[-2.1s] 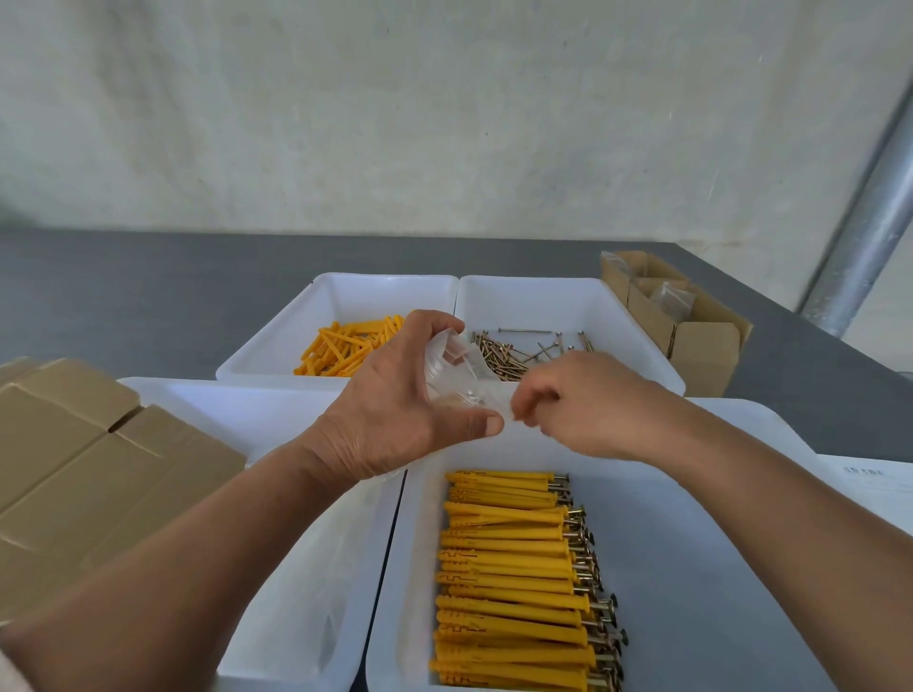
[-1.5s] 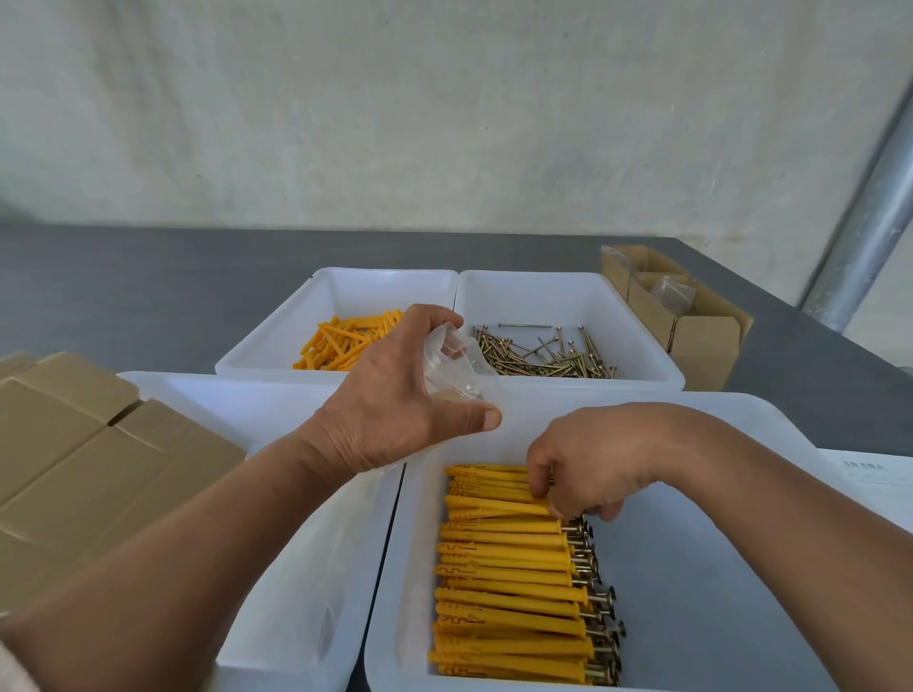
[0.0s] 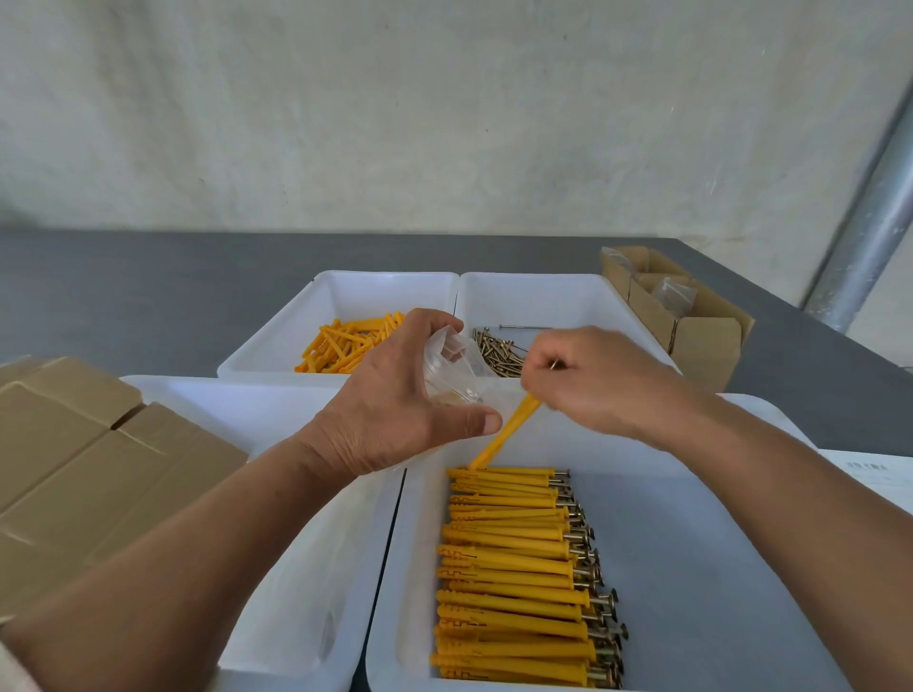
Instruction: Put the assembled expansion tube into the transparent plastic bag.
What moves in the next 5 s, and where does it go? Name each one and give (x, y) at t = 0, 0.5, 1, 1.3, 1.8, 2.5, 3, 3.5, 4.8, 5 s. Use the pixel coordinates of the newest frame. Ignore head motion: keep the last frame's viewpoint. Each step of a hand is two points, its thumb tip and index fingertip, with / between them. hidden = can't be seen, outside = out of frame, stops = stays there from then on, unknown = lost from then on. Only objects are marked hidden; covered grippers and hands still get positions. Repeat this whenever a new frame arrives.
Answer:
pair of yellow expansion tubes with screws: (511, 425) (495, 348) hidden hidden hidden hidden hidden hidden hidden hidden
pair of yellow expansion tubes with screws: hidden hidden hidden (507, 505) (507, 505) (507, 505) (507, 512) (503, 508) (542, 334) (522, 337)
right hand: (529, 374)/(521, 389) (529, 318)/(515, 323) (458, 366)/(450, 389) (501, 323)/(478, 350) (538, 496)/(543, 495) (528, 506)/(549, 497) (541, 510)/(532, 501) (525, 502)/(541, 502) (581, 293)/(576, 311) (569, 297)/(556, 305)

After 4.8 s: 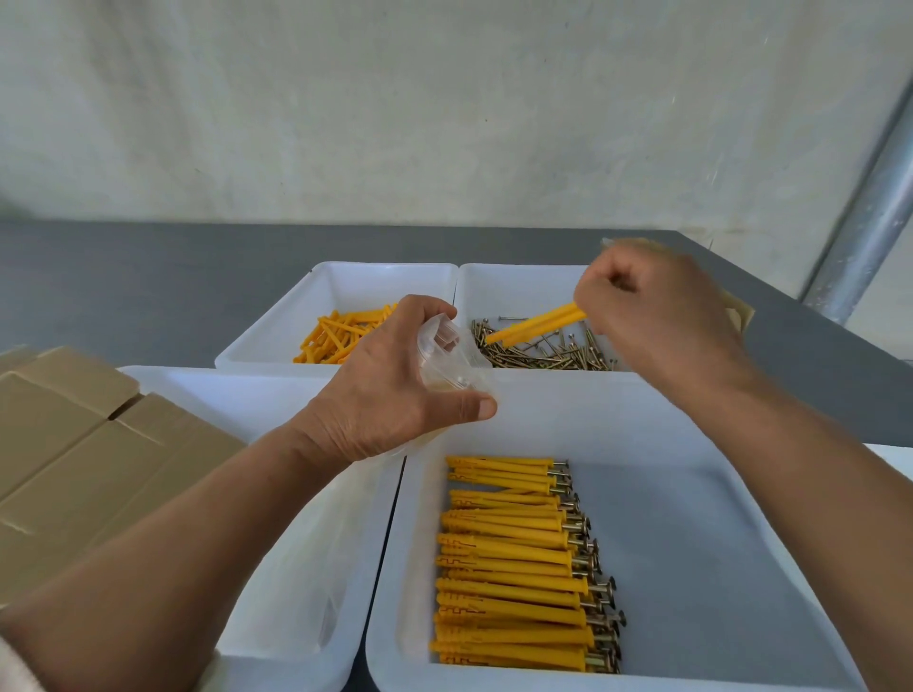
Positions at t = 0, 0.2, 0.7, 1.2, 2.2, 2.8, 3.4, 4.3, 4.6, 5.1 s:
pair of yellow expansion tubes with screws: (542, 324) (523, 326) hidden hidden hidden hidden hidden hidden hidden hidden
pair of yellow expansion tubes with screws: (506, 481) (506, 481) (506, 481) (506, 481) (506, 481) (507, 485) (509, 479) (530, 316) (488, 346) hidden
right hand: (581, 282)/(576, 301) (570, 287)/(557, 295) (453, 357)/(440, 360) (526, 349)/(523, 376) (551, 495)/(554, 482) (544, 476)/(541, 466) (557, 487)/(573, 487) (582, 280)/(570, 292) (521, 328)/(508, 333) (453, 349)/(443, 382)

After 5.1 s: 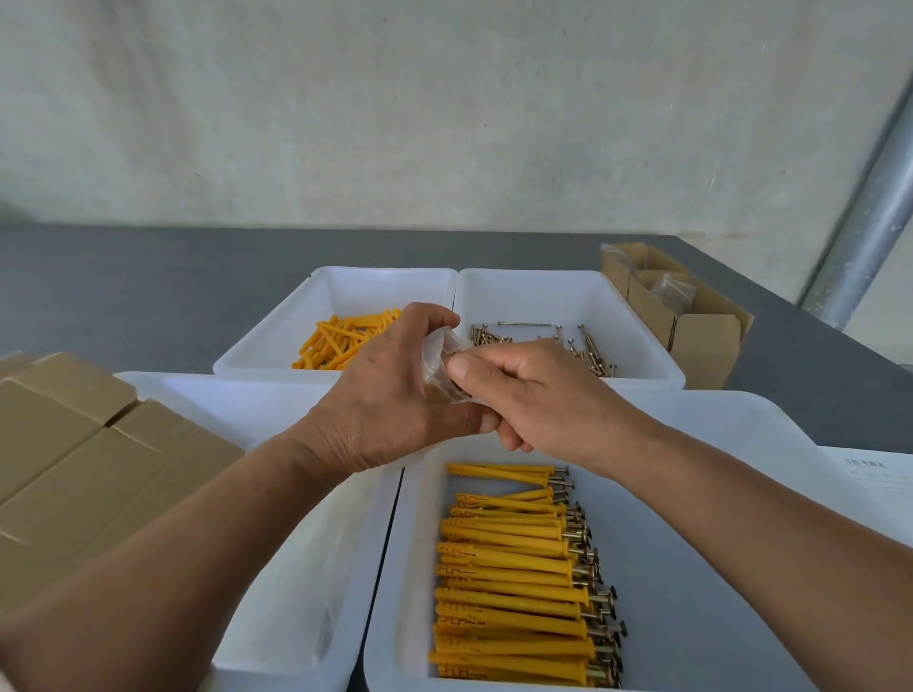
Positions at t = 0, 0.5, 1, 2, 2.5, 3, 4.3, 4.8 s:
pair of yellow expansion tubes with screws: (509, 509) (509, 509) (509, 509) (509, 508) (508, 514) (493, 474) (460, 367) hidden
right hand: (452, 357)/(442, 390) (521, 422)/(523, 440) (530, 503)/(554, 504) (528, 505)/(551, 505) (541, 525)/(554, 516) (516, 429)/(508, 442) (462, 364)/(464, 347) (496, 343)/(483, 371)

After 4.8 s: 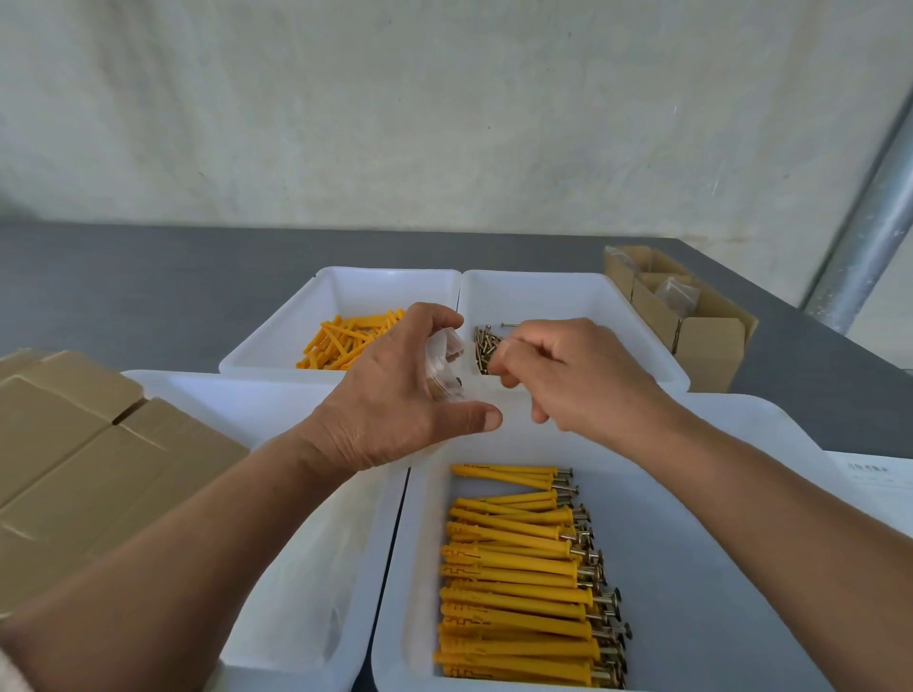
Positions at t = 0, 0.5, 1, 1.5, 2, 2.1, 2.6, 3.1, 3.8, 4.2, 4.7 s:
pair of yellow expansion tubes with screws: (509, 528) (509, 528) (509, 528) (508, 524) (490, 487) (494, 467) (527, 334) (474, 359) hidden hidden hidden
right hand: (503, 345)/(489, 372) (538, 557)/(548, 529) (547, 545)/(551, 530) (551, 534)/(555, 527) (522, 452)/(514, 461) (516, 423)/(516, 434) (576, 301)/(568, 314) (478, 355)/(476, 344) (510, 321)/(497, 358) (534, 495)/(554, 496) (537, 528)/(558, 514)

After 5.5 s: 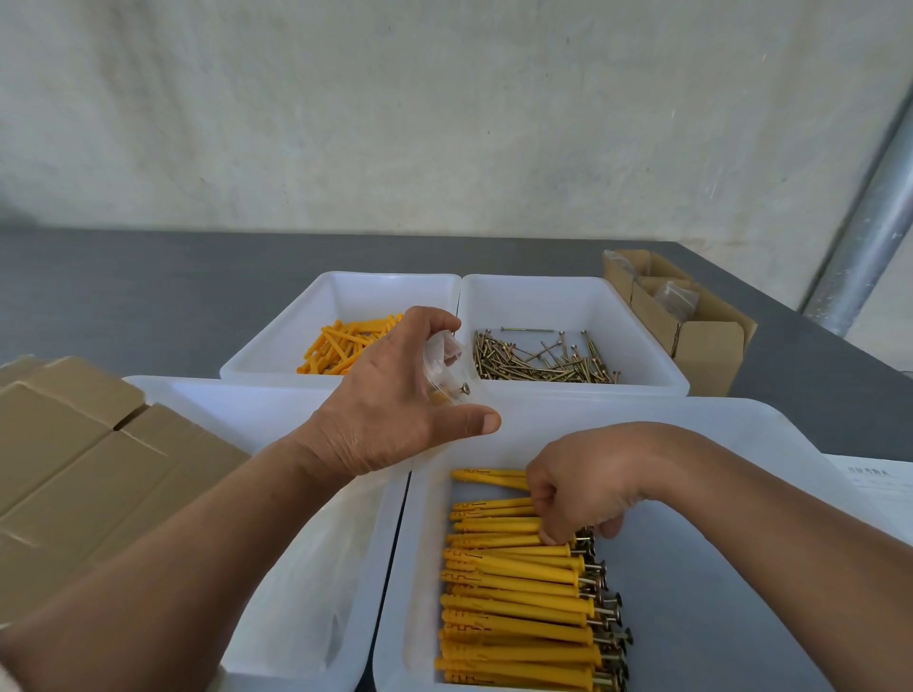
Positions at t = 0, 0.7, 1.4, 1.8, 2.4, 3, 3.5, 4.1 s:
pair of yellow expansion tubes with screws: (511, 525) (517, 417) (484, 355) (468, 363) (459, 376) hidden hidden hidden
right hand: (536, 532)/(546, 517) (527, 394)/(527, 396) (490, 350)/(491, 350) (463, 366)/(465, 351) (467, 372)/(456, 357) (522, 379)/(486, 395) (566, 483)/(581, 495) (542, 500)/(571, 507)

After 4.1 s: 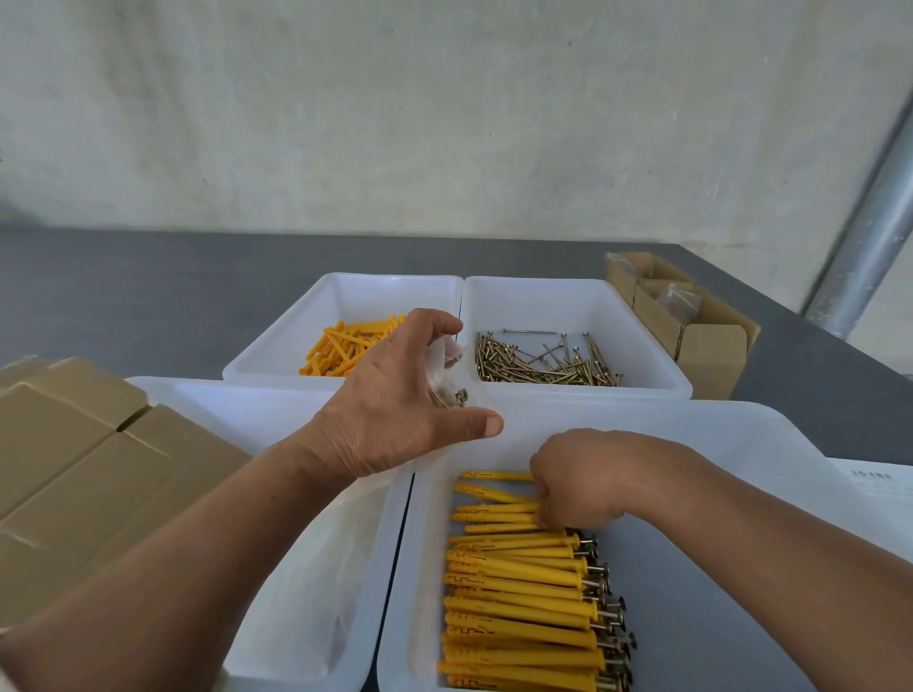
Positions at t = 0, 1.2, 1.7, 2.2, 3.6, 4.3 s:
transparent plastic bag: (447, 377) (446, 376) (444, 375) (447, 378) (409, 435) (409, 430)
pair of yellow expansion tubes with screws: (509, 512) (498, 479) (537, 355) (482, 364) (442, 385) (433, 389)
left hand: (506, 424)/(462, 323) (502, 423)/(465, 322) (502, 423)/(465, 322) (509, 429)/(468, 324) (426, 347)/(422, 369) (428, 322)/(424, 348)
right hand: (545, 503)/(574, 510) (511, 471)/(502, 459) (576, 329)/(575, 337) (506, 345)/(502, 351) (450, 383)/(455, 372) (459, 374)/(437, 368)

